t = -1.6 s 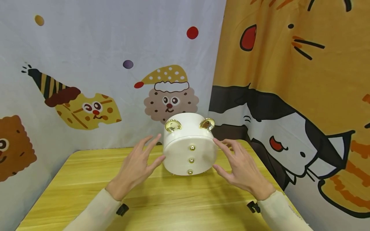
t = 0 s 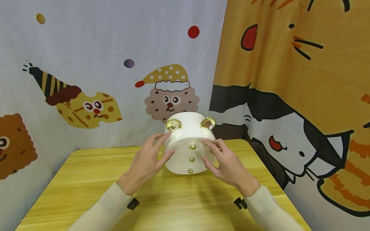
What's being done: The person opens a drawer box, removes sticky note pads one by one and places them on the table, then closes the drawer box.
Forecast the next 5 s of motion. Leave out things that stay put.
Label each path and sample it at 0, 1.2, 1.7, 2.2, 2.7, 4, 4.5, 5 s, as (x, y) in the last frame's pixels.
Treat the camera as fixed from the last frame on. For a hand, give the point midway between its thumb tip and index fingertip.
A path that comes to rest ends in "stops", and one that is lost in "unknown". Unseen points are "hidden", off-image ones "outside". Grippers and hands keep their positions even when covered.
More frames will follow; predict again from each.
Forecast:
left hand: (172, 142) (182, 139) (183, 139) (183, 138) (182, 138) (180, 137) stops
right hand: (204, 151) (197, 151) (194, 150) (191, 149) (192, 150) (193, 152) (194, 156) (195, 159)

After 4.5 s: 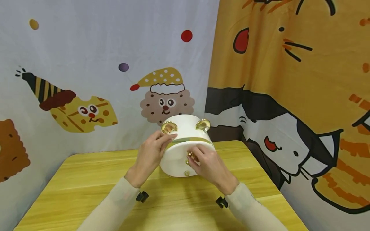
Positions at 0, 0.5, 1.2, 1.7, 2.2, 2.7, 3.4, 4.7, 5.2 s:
white drawer with gold knob: (187, 147) (188, 149) (189, 153) (190, 154) (191, 157) (191, 158) (192, 160) (193, 163) (192, 164)
right hand: (189, 157) (190, 161) (192, 166) (193, 169) (195, 173) (195, 174) (196, 179) (196, 187) (195, 189)

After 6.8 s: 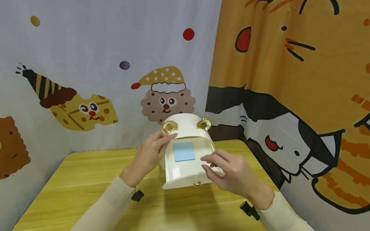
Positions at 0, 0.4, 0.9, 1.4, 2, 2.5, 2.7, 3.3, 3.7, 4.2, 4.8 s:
right hand: (204, 166) (202, 157) (202, 151) (198, 150) (192, 152) (189, 154) (187, 154) (184, 157) (185, 160) (185, 163) (181, 164)

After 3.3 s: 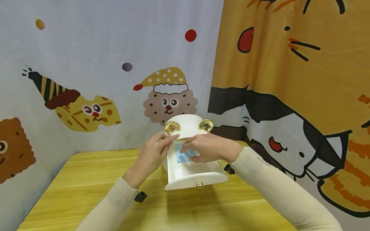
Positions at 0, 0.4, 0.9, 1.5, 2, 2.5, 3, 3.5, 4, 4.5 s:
right hand: (186, 158) (187, 161) (187, 164) (183, 164) (183, 165) (184, 165) (185, 166) (185, 164) (185, 163) (185, 159)

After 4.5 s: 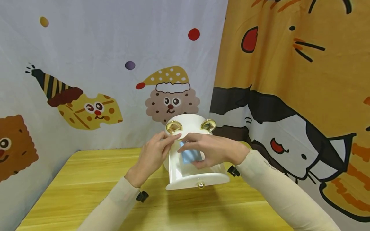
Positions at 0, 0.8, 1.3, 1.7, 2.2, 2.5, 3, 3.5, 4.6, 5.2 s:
blue sticky note pad: (191, 152) (196, 147) (206, 145) (216, 145) (223, 146) (225, 148) (228, 150) (232, 153) (238, 158) (238, 159)
right hand: (187, 159) (193, 153) (202, 151) (212, 150) (220, 151) (223, 153) (226, 154) (229, 156) (234, 159) (234, 161)

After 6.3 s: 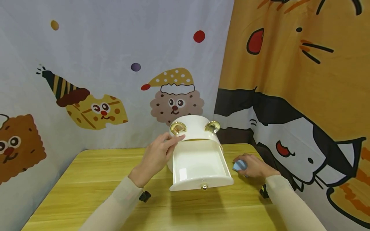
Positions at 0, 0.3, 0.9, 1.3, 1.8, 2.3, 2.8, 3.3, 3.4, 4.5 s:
right hand: (237, 169) (237, 169) (237, 168) (237, 167) (239, 165) (239, 164) (238, 163) (236, 163) (236, 163) (230, 165)

